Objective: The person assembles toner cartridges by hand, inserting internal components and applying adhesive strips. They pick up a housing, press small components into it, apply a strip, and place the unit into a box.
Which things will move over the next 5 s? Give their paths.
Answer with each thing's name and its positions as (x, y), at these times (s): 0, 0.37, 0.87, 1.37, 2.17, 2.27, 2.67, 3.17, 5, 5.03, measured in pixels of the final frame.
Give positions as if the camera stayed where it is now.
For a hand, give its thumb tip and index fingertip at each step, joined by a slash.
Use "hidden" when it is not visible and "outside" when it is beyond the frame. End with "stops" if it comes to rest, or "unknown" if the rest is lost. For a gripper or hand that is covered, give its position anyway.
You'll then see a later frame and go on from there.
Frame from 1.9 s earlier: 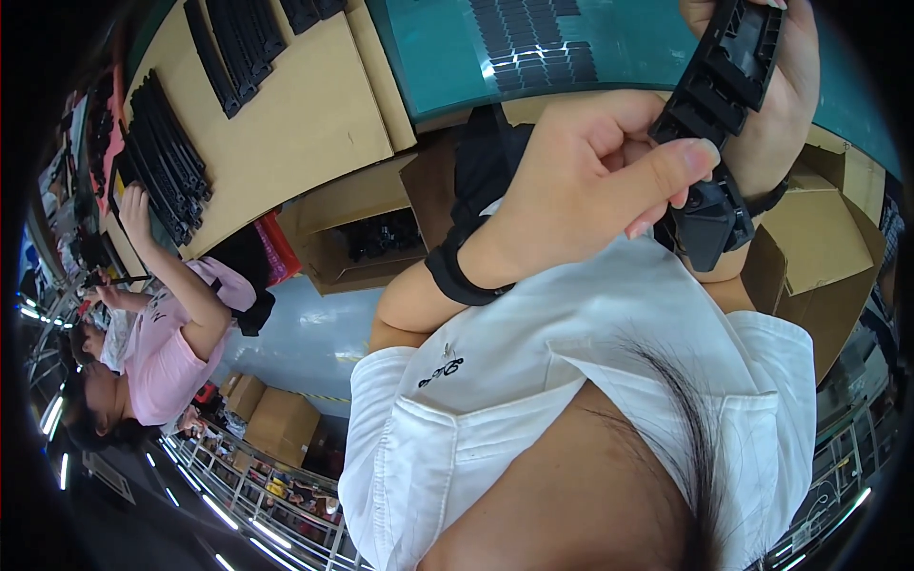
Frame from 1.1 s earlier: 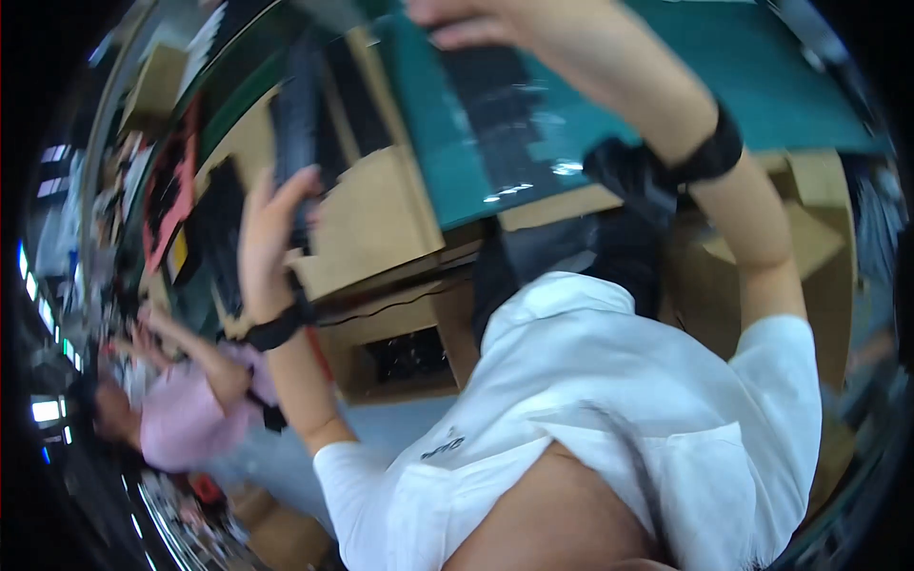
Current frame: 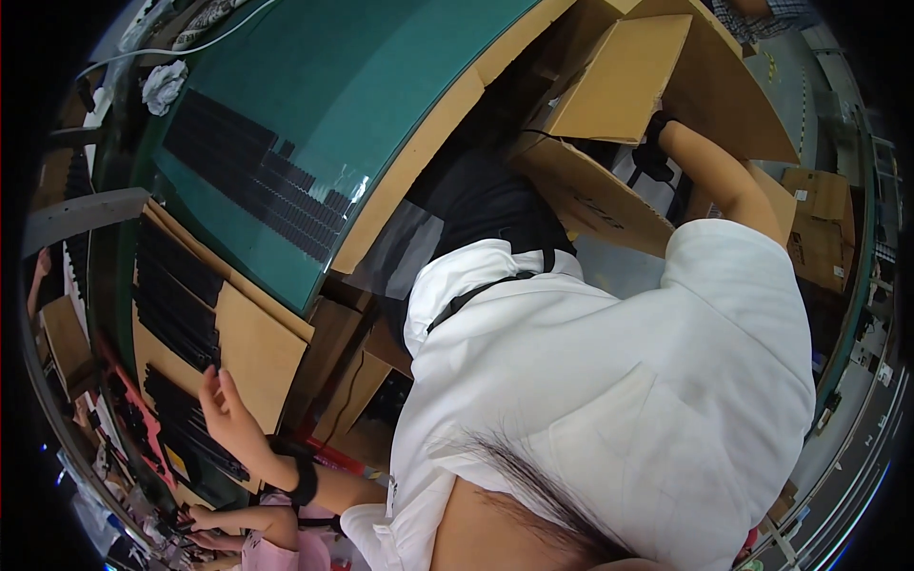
bundle of black plastic housings: hidden hidden hidden (662, 162) (467, 26) outside (302, 59) (353, 37) (370, 36) (370, 38)
left hand: (220, 373)/(212, 367) (261, 370)/(260, 360) (275, 358)/(280, 345) (268, 355)/(273, 341) (294, 323)/(291, 315) (303, 324)/(297, 317) (315, 317)/(308, 312) (323, 280)/(316, 276) (352, 243)/(347, 244) (352, 243)/(347, 244)
right hand: (618, 109)/(614, 112) (589, 111)/(590, 112) (607, 113)/(609, 112) (663, 117)/(652, 114) unknown

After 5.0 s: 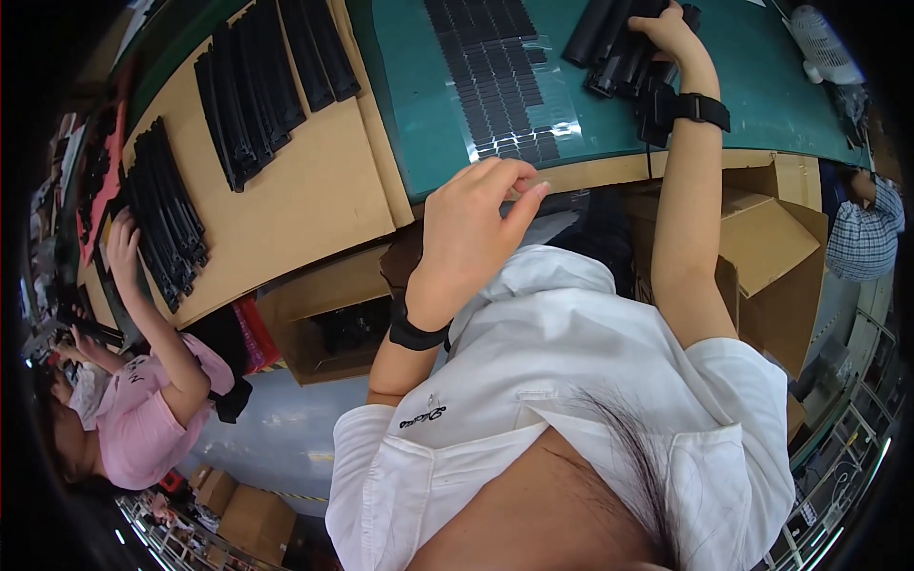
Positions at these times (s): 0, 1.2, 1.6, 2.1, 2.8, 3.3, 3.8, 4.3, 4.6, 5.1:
long black plastic housing: hidden (508, 121) (497, 79) (531, 105) (543, 133) (573, 108) (556, 113) (568, 89) (574, 84) (561, 78)
long black plastic housing: hidden (516, 23) (503, 178) (561, 153) (564, 125) (566, 110) (544, 113) (556, 89) (562, 84) (550, 79)
long black plastic housing: hidden hidden hidden (693, 48) (537, 83) (553, 91) (532, 107) (544, 85) (550, 80) (537, 76)
left hand: (542, 189)/(530, 184) (469, 99)/(541, 134) (452, 142)/(514, 171) (532, 200)/(535, 204) (550, 129)/(535, 106) (541, 133)/(567, 155) (577, 149)/(574, 159) (586, 151)/(573, 158) (590, 157)/(578, 163) (586, 148)/(567, 152)
right hand: (635, 23)/(671, 8) (595, 41)/outside (567, 135)/(521, 124) (743, 22)/(705, 12) (544, 46)/(531, 73) (574, 23)/(557, 31) (559, 42)/(553, 28) (641, 69)/(689, 59) (663, 69)/(680, 63) (666, 59)/(657, 37)

